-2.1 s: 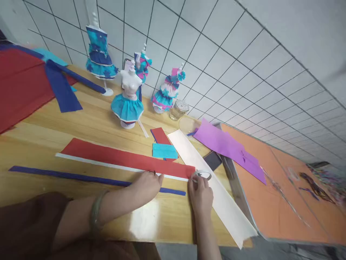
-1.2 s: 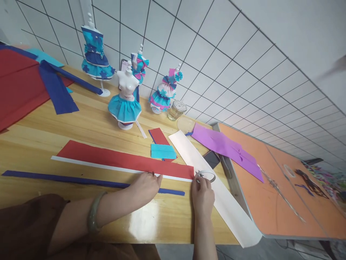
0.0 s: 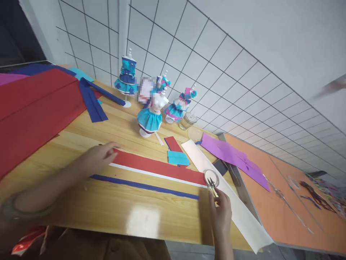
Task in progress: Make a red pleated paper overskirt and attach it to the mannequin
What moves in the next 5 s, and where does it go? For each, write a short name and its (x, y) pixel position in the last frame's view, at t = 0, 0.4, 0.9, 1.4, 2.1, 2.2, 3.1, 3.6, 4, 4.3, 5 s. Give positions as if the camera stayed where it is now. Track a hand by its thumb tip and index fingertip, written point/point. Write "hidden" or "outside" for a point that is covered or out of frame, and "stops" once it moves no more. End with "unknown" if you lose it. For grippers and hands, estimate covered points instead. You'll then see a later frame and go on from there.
left hand: (117, 153)/(120, 149) (77, 155)/(84, 156) (77, 154)/(86, 152) (84, 142)/(90, 143) (87, 144)/(93, 144) (87, 144)/(93, 144) (91, 144)/(96, 145) (86, 140)/(93, 142) (85, 142)/(94, 143) stops
right hand: (210, 192)/(214, 189) (142, 197)/(145, 182) (96, 187)/(105, 168) (65, 187)/(83, 161) (68, 188)/(85, 160) (73, 187)/(89, 160) (151, 183)/(146, 180) (96, 159)/(91, 158) (94, 159)/(89, 164) (92, 160)/(91, 162) (93, 158)/(93, 162)

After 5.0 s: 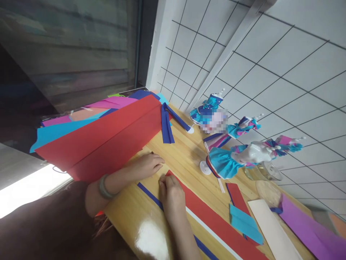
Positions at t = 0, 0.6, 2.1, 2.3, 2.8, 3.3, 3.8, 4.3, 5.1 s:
white tape backing strip: (205, 227) (205, 227) (203, 226) (205, 228) (209, 231) (213, 233) (206, 227) (225, 247) (233, 251)
left hand: (162, 165)/(165, 166) (162, 165)/(165, 167) (162, 165)/(162, 169) (162, 166)/(162, 169) (162, 166)/(165, 167) (161, 166)/(164, 167) (162, 165)/(164, 165) (162, 165)/(163, 166) (159, 177)/(156, 180)
right hand: (163, 181)/(160, 183) (163, 182)/(160, 184) (164, 183)/(162, 187) (167, 184)/(166, 188) (162, 182)/(163, 183) (185, 209)/(179, 206) (217, 242)/(210, 237) outside (191, 223)/(186, 220)

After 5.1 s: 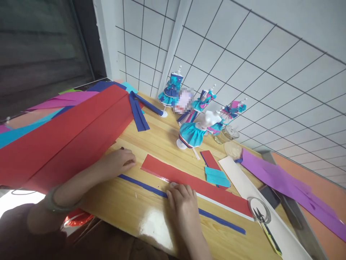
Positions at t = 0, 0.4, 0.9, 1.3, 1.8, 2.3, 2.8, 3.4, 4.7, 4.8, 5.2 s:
long narrow dark blue paper strip: (165, 195) (165, 195) (183, 204) (182, 205) (188, 209) (191, 210) (197, 212) (193, 206) (171, 181) stops
white tape backing strip: (204, 198) (196, 193) (202, 191) stops
left hand: (136, 162)/(134, 166) (137, 183)/(133, 186) (135, 186)/(134, 184) (132, 180)/(129, 183) (138, 182)/(135, 188) (144, 174)/(146, 176) (142, 165)/(145, 160) (140, 168)/(136, 172) (141, 164)/(136, 167) stops
right hand: (172, 190)/(167, 190) (195, 197)/(190, 198) (157, 197)/(152, 193) (156, 191)/(154, 195) (159, 195)/(157, 199) (158, 184)/(156, 192) (162, 180)/(161, 188) (161, 180)/(158, 185) (175, 181)/(172, 177) stops

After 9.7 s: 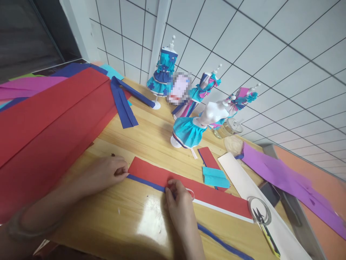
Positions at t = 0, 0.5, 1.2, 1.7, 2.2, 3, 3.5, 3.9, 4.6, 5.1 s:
long narrow dark blue paper strip: (164, 190) (165, 190) (173, 197) (181, 202) (186, 205) (186, 205) (186, 203) (188, 207) (189, 200) (191, 199)
white tape backing strip: (205, 204) (205, 204) (207, 207) (211, 208) (216, 207) (245, 217) (239, 214) stops
left hand: (126, 172)/(119, 175) (126, 170)/(123, 163) (169, 190)/(174, 192) (172, 195)/(174, 194) (173, 195)/(173, 193) (173, 196)/(175, 190) (172, 197)/(176, 190) (171, 196)/(177, 188) (170, 196)/(174, 190) (162, 191)/(172, 192)
right hand: (169, 188)/(167, 184) (170, 190)/(167, 183) (179, 197)/(173, 189) (190, 205)/(185, 197) (232, 226)/(226, 217) (273, 251)/(272, 243) (198, 212)/(193, 209) (197, 222)/(196, 210) (206, 207)/(210, 218) (213, 206)/(212, 216)

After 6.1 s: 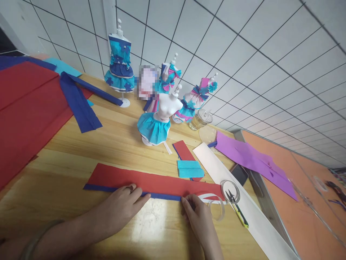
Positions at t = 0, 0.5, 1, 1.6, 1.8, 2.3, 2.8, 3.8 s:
long narrow dark blue paper strip: (163, 196) (163, 196) (163, 196) (163, 196) (164, 196) (165, 197) (181, 198) (164, 196)
left hand: (130, 200)/(148, 195) (132, 200)/(149, 193) (129, 199)/(147, 194) (135, 198)/(150, 193) (142, 206)/(152, 193) (149, 224)/(156, 196) (174, 220)/(176, 198) unknown
right hand: (183, 197)/(183, 208) (183, 197)/(183, 207) (183, 196)/(183, 205) (184, 196)/(184, 203) (183, 196)/(185, 203) stops

